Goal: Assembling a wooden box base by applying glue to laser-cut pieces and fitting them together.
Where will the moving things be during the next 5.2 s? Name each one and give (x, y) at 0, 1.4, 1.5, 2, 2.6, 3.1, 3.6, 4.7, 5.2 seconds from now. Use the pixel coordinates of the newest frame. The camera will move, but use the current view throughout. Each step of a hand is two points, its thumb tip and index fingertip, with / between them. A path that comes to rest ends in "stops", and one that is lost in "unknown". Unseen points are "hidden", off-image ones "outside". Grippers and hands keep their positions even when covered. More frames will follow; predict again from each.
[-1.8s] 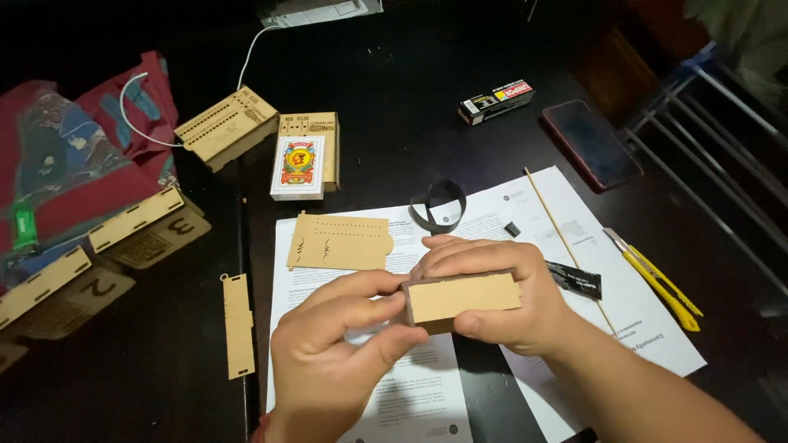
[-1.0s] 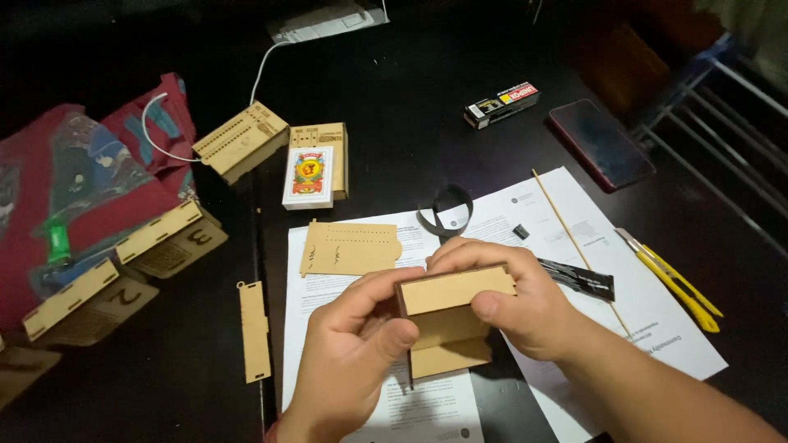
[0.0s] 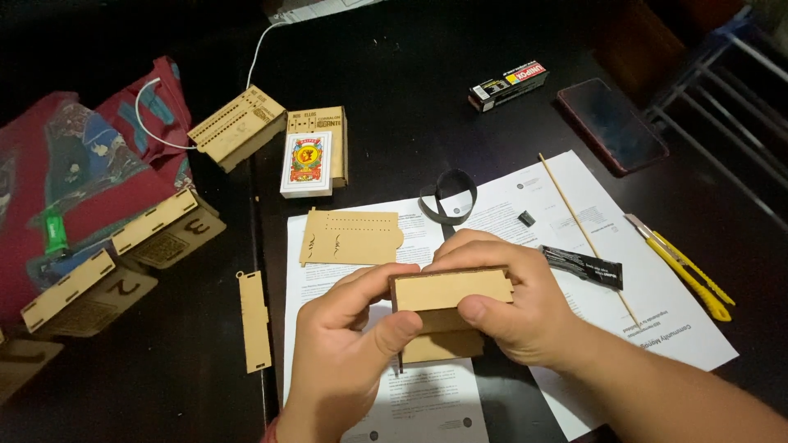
open wooden box base: (448, 313) (402, 238) (403, 237) (383, 227) (433, 268) (452, 279) (452, 298) (445, 302) (452, 299)
left hand: (414, 314)/(415, 272) (392, 298)/(385, 265) (393, 297)/(385, 264) (369, 270)/(370, 224) (404, 277)/(420, 246) (426, 305)/(438, 259) (411, 296)/(423, 257) (400, 306)/(398, 277) (401, 299)/(403, 270)
right hand: (460, 301)/(428, 274) (415, 315)/(412, 277) (414, 313)/(409, 283) (437, 283)/(418, 259) (484, 225)/(453, 203) (475, 247)/(467, 228) (468, 272)/(470, 246) (463, 314)/(450, 262) (453, 315)/(443, 265)

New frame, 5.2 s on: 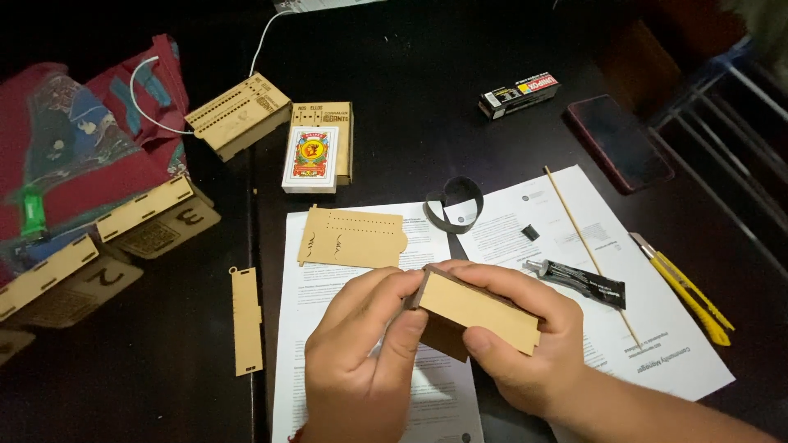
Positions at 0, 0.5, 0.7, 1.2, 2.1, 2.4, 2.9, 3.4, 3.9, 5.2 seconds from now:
open wooden box base: (468, 314) (468, 320) (442, 314) (402, 295) (412, 299) (433, 310) (435, 315) (435, 312) (417, 299) (433, 301)
thin wooden skewer: (592, 258) (592, 258) (592, 258) (594, 258) (622, 142) (721, 199) (624, 249) (631, 259) (661, 250) (652, 274)
left hand: (415, 311)/(417, 280) (424, 323)/(406, 251) (384, 299)/(386, 255) (355, 250)/(382, 247) (374, 275)/(381, 246) (402, 308)/(405, 258) (394, 304)/(403, 256) (394, 303)/(402, 256) (369, 298)/(378, 244) (402, 320)/(393, 261)
right hand: (468, 331)/(458, 276) (490, 310)/(465, 267) (536, 320)/(475, 220) (575, 225)/(583, 235) (684, 145)/(686, 101) (715, 202)/(653, 191) (572, 254)/(541, 243) (581, 260)/(547, 251) (657, 249)/(618, 241) (617, 265)/(578, 266)

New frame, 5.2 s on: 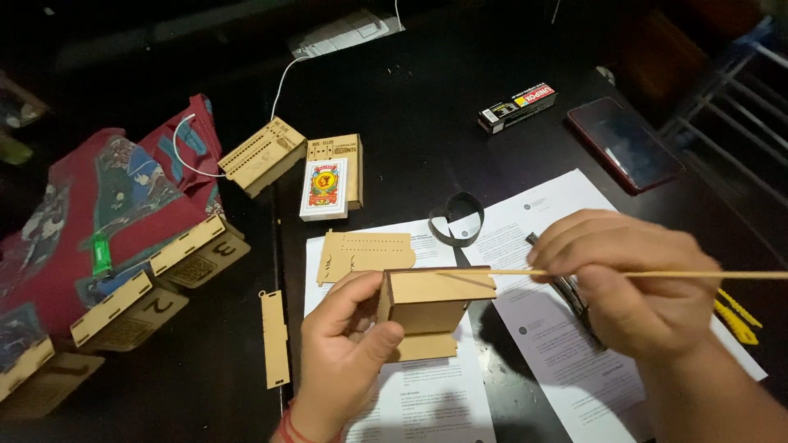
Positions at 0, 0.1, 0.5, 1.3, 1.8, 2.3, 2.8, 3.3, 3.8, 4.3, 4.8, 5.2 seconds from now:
open wooden box base: (428, 310) (427, 308) (419, 309) (420, 299) (377, 257) (391, 246) (387, 247) (395, 247) (406, 253) (414, 259) (427, 266) (425, 265)
thin wooden skewer: (616, 273) (631, 266) (650, 253) (555, 295) (481, 334) (503, 328) (496, 316) (512, 245) (487, 343) (494, 356) (529, 301) (510, 369)
left hand: (396, 328)/(394, 276) (390, 327)/(391, 277) (376, 322)/(379, 270) (360, 277)/(385, 255) (314, 283)/(334, 235) (317, 257)/(349, 233) (324, 264)/(348, 240) (330, 267)/(355, 243) (342, 271)/(368, 247) (348, 272)/(371, 247) (360, 275)/(385, 252) (358, 275)/(383, 253)
right hand: (580, 267)/(551, 270) (601, 263)/(570, 264) (641, 249)/(608, 247) (501, 248)/(481, 220) (421, 321)/(416, 275) (432, 294)/(427, 256) (435, 289)/(428, 247) (538, 266)/(528, 263) (466, 327)/(439, 321) (455, 349)/(444, 341) (484, 287)/(462, 307) (460, 352)/(442, 350)

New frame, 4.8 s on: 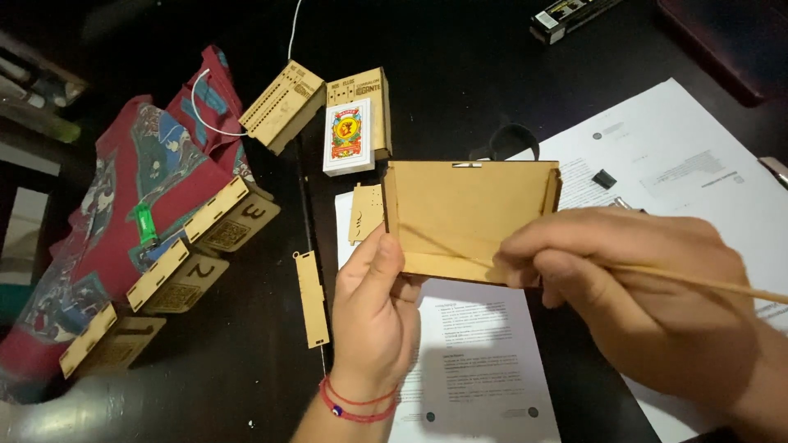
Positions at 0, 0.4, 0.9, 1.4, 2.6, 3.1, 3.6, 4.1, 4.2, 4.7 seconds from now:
open wooden box base: (469, 220) (467, 219) (484, 233) (502, 246) (473, 227) (448, 213) (438, 206) (427, 204) (428, 203) (446, 204)
thin wooden skewer: (609, 265) (579, 347) (613, 316) (681, 203) (611, 311) (711, 286) (774, 192) (579, 182) (573, 182) (630, 179)
left hand: (389, 236)/(418, 206) (387, 235)/(416, 207) (407, 242)/(435, 212) (422, 249)/(452, 213) (400, 258)/(418, 213) (380, 252)/(384, 204) (372, 241)/(380, 197) (348, 248)/(374, 191) (351, 250)/(379, 192) (394, 277)/(387, 199)
right hand: (544, 248)/(514, 272) (513, 326)/(490, 319) (541, 288)/(537, 308) (695, 215)/(619, 212) (553, 312)/(517, 298) (624, 264)/(591, 273) outside/(767, 200) (500, 261)/(492, 198) (498, 257)/(490, 198) (509, 258)/(502, 190)

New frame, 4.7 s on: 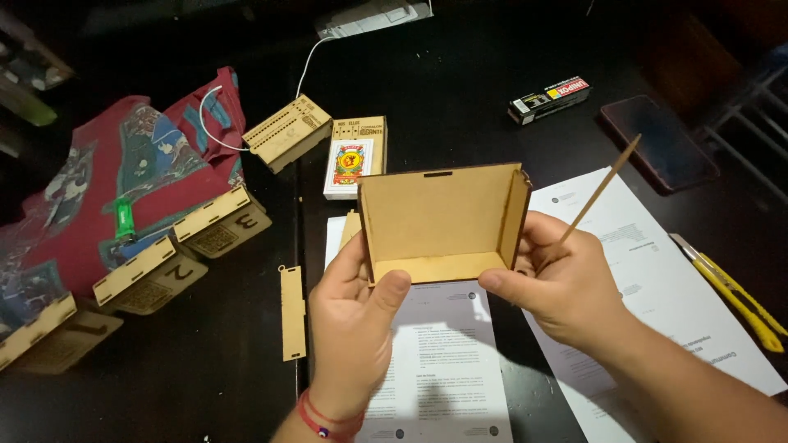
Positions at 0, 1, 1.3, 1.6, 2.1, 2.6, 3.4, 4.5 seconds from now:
open wooden box base: (441, 225) (439, 220) (433, 220) (449, 226) (447, 231) (455, 249) (458, 265) (432, 283)
thin wooden skewer: (576, 224) (603, 247) (574, 238) (581, 211) (588, 212) (609, 229) (660, 238) (543, 236)
left hand: (404, 270)/(394, 214) (375, 273)/(368, 280) (373, 270)/(365, 282) (381, 267)/(378, 272) (380, 258)/(368, 220) (393, 264)/(399, 221) (402, 288)/(395, 245) (382, 308)/(383, 269)
right hand: (484, 277)/(481, 224) (495, 274)/(520, 244) (497, 266)/(512, 239) (501, 240)/(490, 217) (501, 248)/(490, 216) (517, 249)/(510, 207) (533, 272)/(512, 225) (488, 283)/(481, 250)

